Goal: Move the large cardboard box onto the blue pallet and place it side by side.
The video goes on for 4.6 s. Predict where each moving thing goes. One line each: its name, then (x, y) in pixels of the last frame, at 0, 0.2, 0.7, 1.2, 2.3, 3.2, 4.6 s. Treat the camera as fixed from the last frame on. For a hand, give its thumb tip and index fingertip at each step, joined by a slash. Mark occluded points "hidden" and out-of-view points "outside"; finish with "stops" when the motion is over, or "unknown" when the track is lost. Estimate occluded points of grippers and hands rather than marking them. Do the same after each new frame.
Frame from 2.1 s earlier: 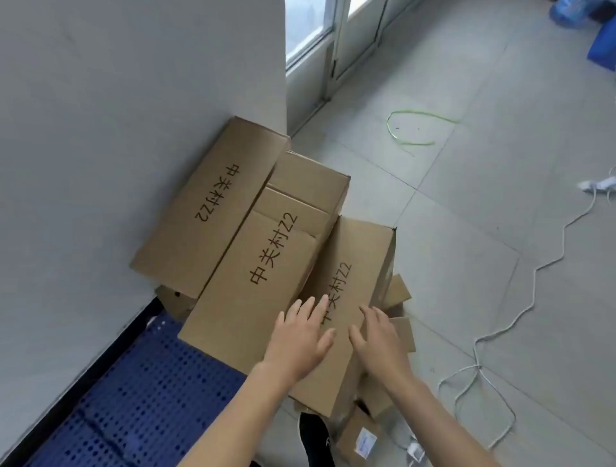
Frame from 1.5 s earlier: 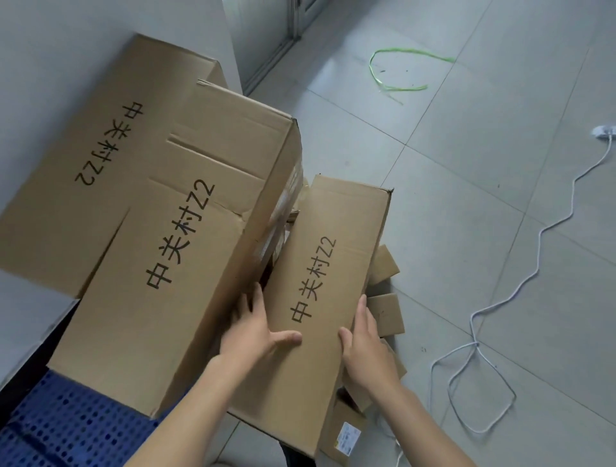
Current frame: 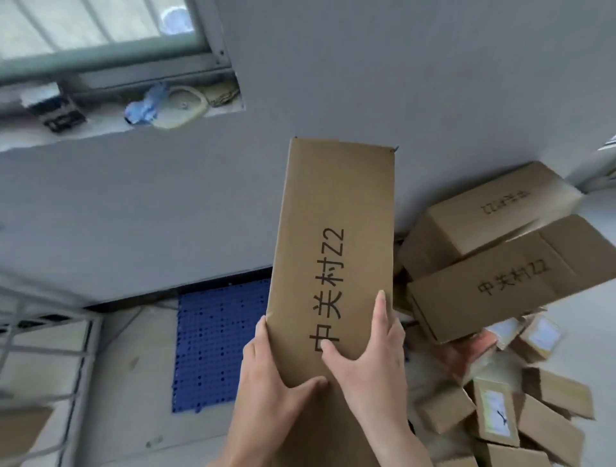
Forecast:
large cardboard box with shipping label: (332, 279) (291, 304) (325, 333) (345, 336) (351, 316) (360, 304) (356, 293)
left hand: (330, 379)/(259, 310) (299, 393)/(243, 345) (354, 352)/(343, 331) (345, 394)/(330, 359) (346, 372)/(337, 340) (352, 356)/(346, 328) (528, 278)/(497, 245)
right hand: (322, 340)/(392, 289) (291, 357)/(338, 309) (342, 330)/(351, 319) (355, 379)/(358, 352) (364, 366)/(365, 337) (374, 352)/(375, 324) (535, 280)/(567, 304)

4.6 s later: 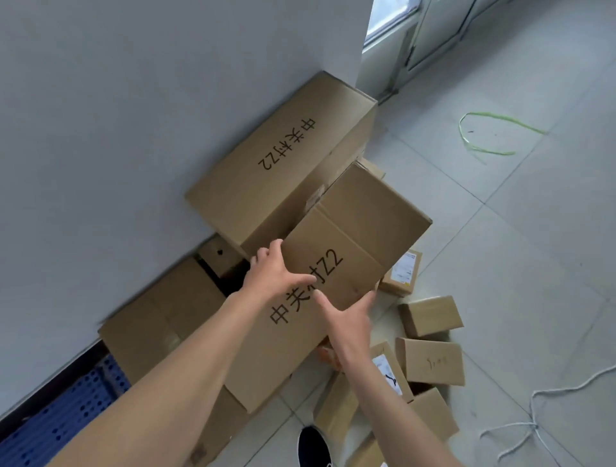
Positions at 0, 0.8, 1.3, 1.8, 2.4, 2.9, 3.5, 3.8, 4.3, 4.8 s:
large creased cardboard box with shipping label: (313, 284) (204, 431) outside (117, 459) (145, 419) (125, 331) stops
large cardboard box with printed stamp: (286, 159) (286, 159) (286, 159) (286, 159) (286, 159) (286, 159) (302, 170) (298, 176) (342, 228) (356, 258)
left hand: (316, 277)/(277, 239) outside outside outside outside outside/(66, 443) (187, 188)/(174, 182) (228, 173)/(203, 169) (292, 229)/(288, 239) (306, 247)/(280, 215)
right hand: (314, 288)/(372, 285) outside outside outside/(62, 439) outside/(101, 455) (124, 448)/(117, 416) (262, 202)/(295, 191) (272, 185)/(311, 176) (315, 203)/(358, 200) (363, 261)/(410, 257)

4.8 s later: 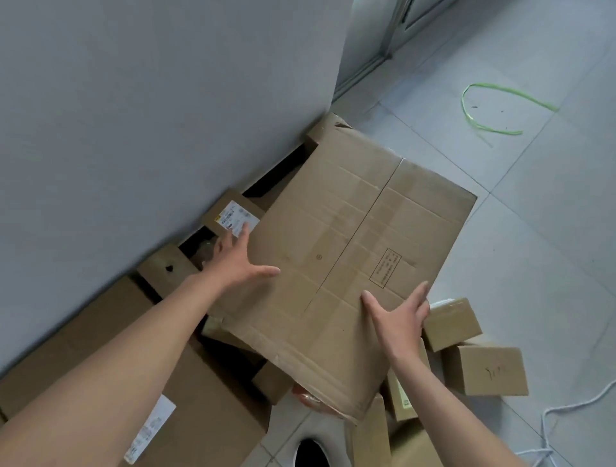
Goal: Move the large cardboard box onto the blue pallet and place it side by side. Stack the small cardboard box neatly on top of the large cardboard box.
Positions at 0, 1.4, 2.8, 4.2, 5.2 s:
large cardboard box with printed stamp: (346, 265) outside outside stops
right hand: (363, 290)/(428, 281) outside outside outside/(169, 450) (402, 386)/(427, 351)

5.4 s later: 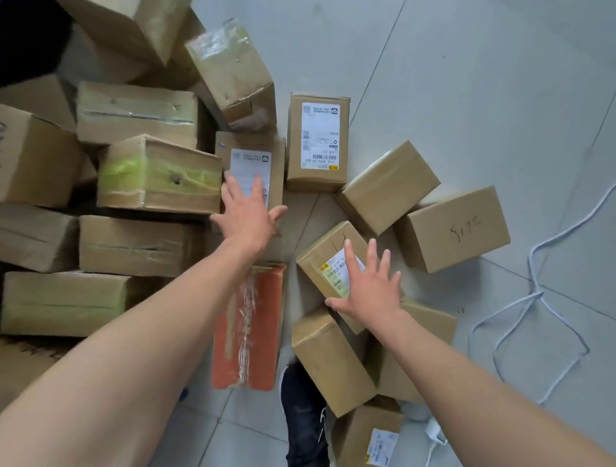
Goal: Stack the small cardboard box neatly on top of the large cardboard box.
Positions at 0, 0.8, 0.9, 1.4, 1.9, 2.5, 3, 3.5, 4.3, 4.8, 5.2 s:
small box with white label: (250, 178) (253, 179) (256, 182) (130, 254) outside outside outside outside stops
small box with black-marked label: (339, 270) (349, 270) (352, 267) (325, 283) outside outside outside outside stops
left hand: (285, 205)/(255, 173) (294, 210)/(251, 160) (297, 213)/(255, 165) (207, 294)/(122, 225) outside outside outside outside outside (139, 280)/(145, 222) (168, 267)/(161, 213)
right hand: (325, 298)/(350, 239) (321, 287)/(356, 229) (326, 285)/(365, 225) (249, 311)/(352, 187) outside outside outside outside (121, 431)/(161, 334) (183, 238)/(161, 179) (197, 222)/(172, 158)

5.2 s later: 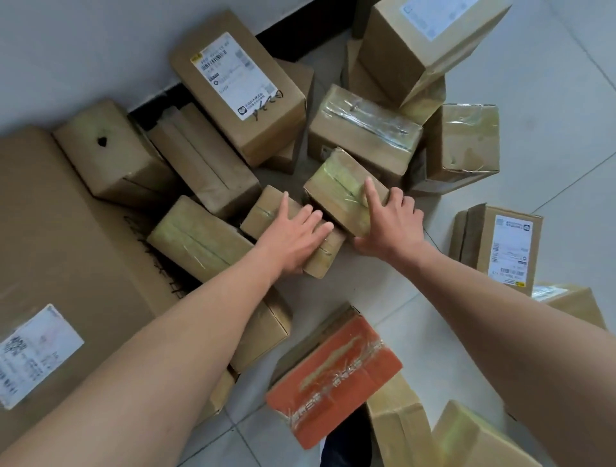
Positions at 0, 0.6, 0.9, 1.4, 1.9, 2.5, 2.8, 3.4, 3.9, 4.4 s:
small taped box with yellow-white label: (292, 231) (94, 218) outside hidden outside outside outside outside outside outside
small box with yellow-green tape: (348, 193) (306, 168) hidden hidden outside outside outside outside outside outside
left hand: (302, 263)/(329, 216) (144, 279)/(176, 177) outside unknown
right hand: (351, 241)/(370, 179) (307, 263)/(367, 131) outside outside outside outside outside outside outside outside

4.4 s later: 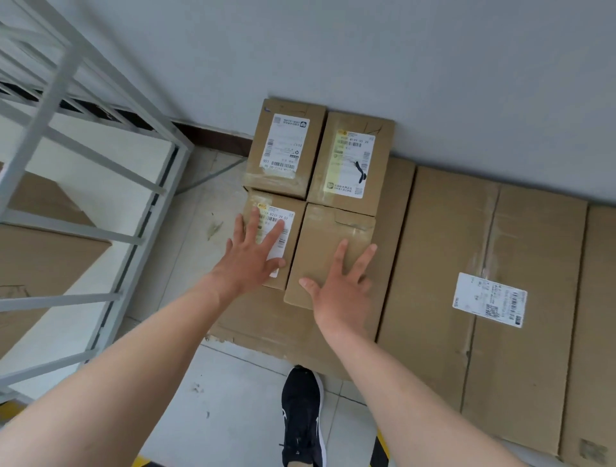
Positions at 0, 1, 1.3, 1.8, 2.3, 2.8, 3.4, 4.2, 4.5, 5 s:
small box with yellow-green tape: (331, 256) hidden hidden hidden hidden hidden (424, 261) stops
small yellow-taped box marked 7-1: hidden outside outside outside outside outside (569, 252) (443, 194) stops
small clear-taped box marked 1-5: outside outside outside outside outside outside outside (479, 330) (485, 336) (441, 306)
left hand: (282, 258)/(278, 219) outside outside outside outside outside outside/(566, 193) (436, 159)/(418, 136) (438, 172)/(425, 150) (444, 245)/(446, 204)
right hand: (302, 273)/(346, 236) outside outside outside outside outside outside (515, 336)/(508, 305) (516, 338)/(513, 309) (425, 309)/(464, 263)

